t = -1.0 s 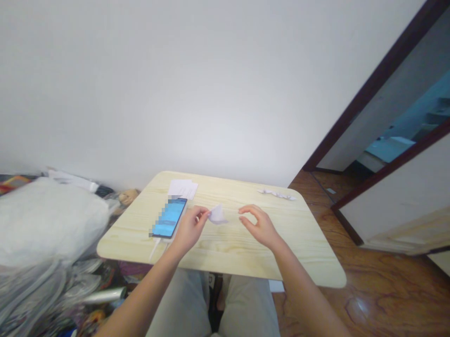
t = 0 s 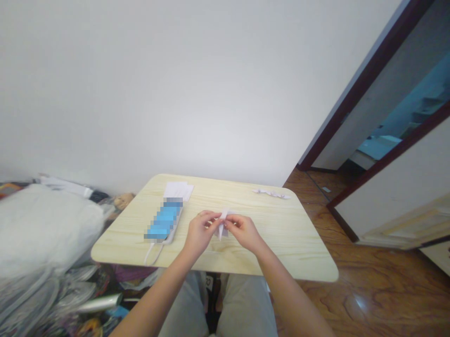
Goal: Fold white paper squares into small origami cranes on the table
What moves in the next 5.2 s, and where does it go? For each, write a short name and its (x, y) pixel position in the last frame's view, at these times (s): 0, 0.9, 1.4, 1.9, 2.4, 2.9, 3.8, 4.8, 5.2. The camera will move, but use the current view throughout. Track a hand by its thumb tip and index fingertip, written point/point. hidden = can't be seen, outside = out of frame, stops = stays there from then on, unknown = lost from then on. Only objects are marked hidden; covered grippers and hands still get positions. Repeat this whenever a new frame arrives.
folded white origami paper: (222, 224) (227, 234) (227, 232) (225, 233) (224, 234) (230, 235) (226, 231) (215, 220) (221, 220)
left hand: (221, 219)/(223, 217) (225, 222)/(228, 221) (225, 223)/(226, 223) (223, 222)/(224, 223) (223, 223)/(224, 224) (221, 222)/(226, 220) (219, 224)/(222, 223) (206, 214)/(206, 219) (216, 216)/(213, 216)
right hand: (225, 222)/(219, 220) (233, 218)/(228, 217) (232, 217)/(227, 216) (229, 220)/(226, 218) (229, 219)/(225, 219) (233, 210)/(230, 215) (227, 223)/(224, 220) (240, 216)/(238, 213) (224, 224)/(221, 224)

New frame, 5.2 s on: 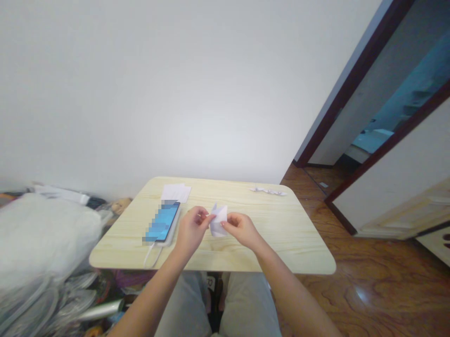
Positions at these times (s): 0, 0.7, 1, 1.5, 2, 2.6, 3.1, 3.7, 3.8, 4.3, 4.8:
folded white origami paper: (219, 220) (221, 221) (224, 227) (224, 233) (228, 232) (223, 218) stops
left hand: (213, 216)/(210, 216) (219, 220)/(220, 219) (220, 219)/(221, 222) (222, 222)/(223, 226) (218, 232)/(227, 228) (222, 228)/(224, 220) (220, 226)/(223, 222) stops
right hand: (221, 223)/(219, 223) (221, 224)/(215, 224) (229, 219)/(228, 212) (229, 219)/(226, 220) (229, 214)/(227, 216) (225, 227)/(224, 225) (227, 223)/(225, 221) (229, 221)/(226, 216) (226, 225)/(225, 220) (224, 225)/(225, 226) (225, 224)/(224, 222)

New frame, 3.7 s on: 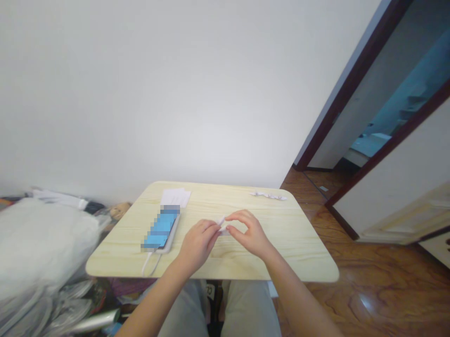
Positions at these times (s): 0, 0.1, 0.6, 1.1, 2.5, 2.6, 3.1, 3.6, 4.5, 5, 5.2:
left hand: (219, 234)/(222, 230) (218, 233)/(222, 229) (218, 232)/(222, 230) (219, 233)/(220, 229) (215, 229)/(215, 224) (216, 230)/(217, 224) (217, 229)/(218, 230) (217, 229)/(218, 229) (213, 223)/(214, 227) (211, 219)/(210, 218) (210, 219)/(208, 216)
right hand: (230, 227)/(227, 221) (227, 232)/(226, 226) (225, 232)/(226, 232) (226, 230)/(225, 228) (225, 230)/(224, 227) (225, 230)/(225, 228) (226, 225)/(225, 224) (226, 225)/(224, 225) (239, 211)/(236, 213) (220, 229)/(216, 229) (220, 227)/(217, 230)

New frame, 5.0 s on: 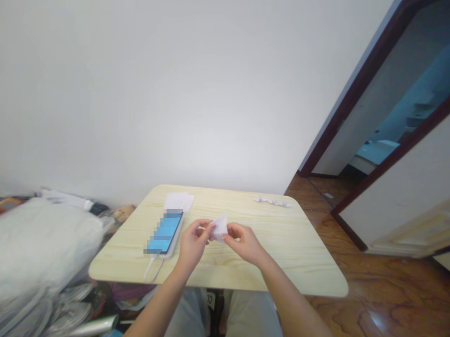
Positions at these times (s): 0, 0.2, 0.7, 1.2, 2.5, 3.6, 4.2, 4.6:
folded white origami paper: (219, 228) (219, 227) (223, 229) (223, 239) (227, 249) (226, 244) stops
left hand: (214, 225)/(213, 224) (214, 224)/(211, 222) (219, 232)/(220, 226) (219, 233)/(222, 234) (224, 240)/(225, 243) (216, 238)/(217, 238) (218, 239)/(220, 239) (220, 238)/(221, 236)
right hand: (223, 235)/(219, 236) (223, 233)/(221, 237) (222, 236)/(218, 234) (235, 228)/(232, 221) (230, 232)/(228, 235) (231, 247)/(228, 231) (229, 243)/(229, 236) (229, 239)/(230, 236)

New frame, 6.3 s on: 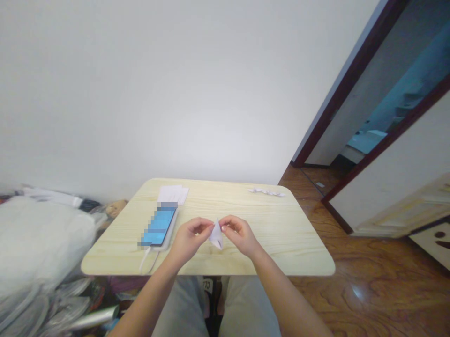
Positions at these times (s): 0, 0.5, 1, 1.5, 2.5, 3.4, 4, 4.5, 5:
folded white origami paper: (217, 234) (219, 233) (223, 229) (224, 228) (225, 231) (223, 226) (222, 227) stops
left hand: (213, 228)/(214, 227) (213, 228)/(215, 228) (219, 237)/(219, 230) (219, 230)/(218, 228) (225, 229)/(223, 228) (223, 226)/(221, 226) (219, 231)/(218, 228) (221, 233)/(225, 231) (216, 241)/(225, 232)
right hand: (220, 228)/(219, 227) (220, 227)/(223, 227) (226, 224)/(230, 223) (226, 230)/(231, 222) (226, 221)/(227, 222) (226, 230)/(227, 225) (225, 231)/(226, 229) (227, 235)/(222, 233) (231, 239)/(222, 234)

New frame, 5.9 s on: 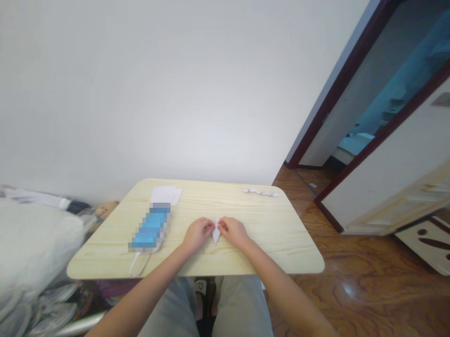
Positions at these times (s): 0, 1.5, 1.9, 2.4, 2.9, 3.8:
left hand: (214, 227)/(215, 228) (215, 229)/(215, 227) (215, 226)/(214, 227) (216, 228)/(221, 223) (218, 238)/(219, 226) (217, 248)/(218, 229)
right hand: (220, 227)/(219, 226) (221, 228)/(221, 230) (222, 226)/(224, 227) (222, 226)/(226, 223) (224, 221)/(227, 219) (236, 224)/(236, 221)

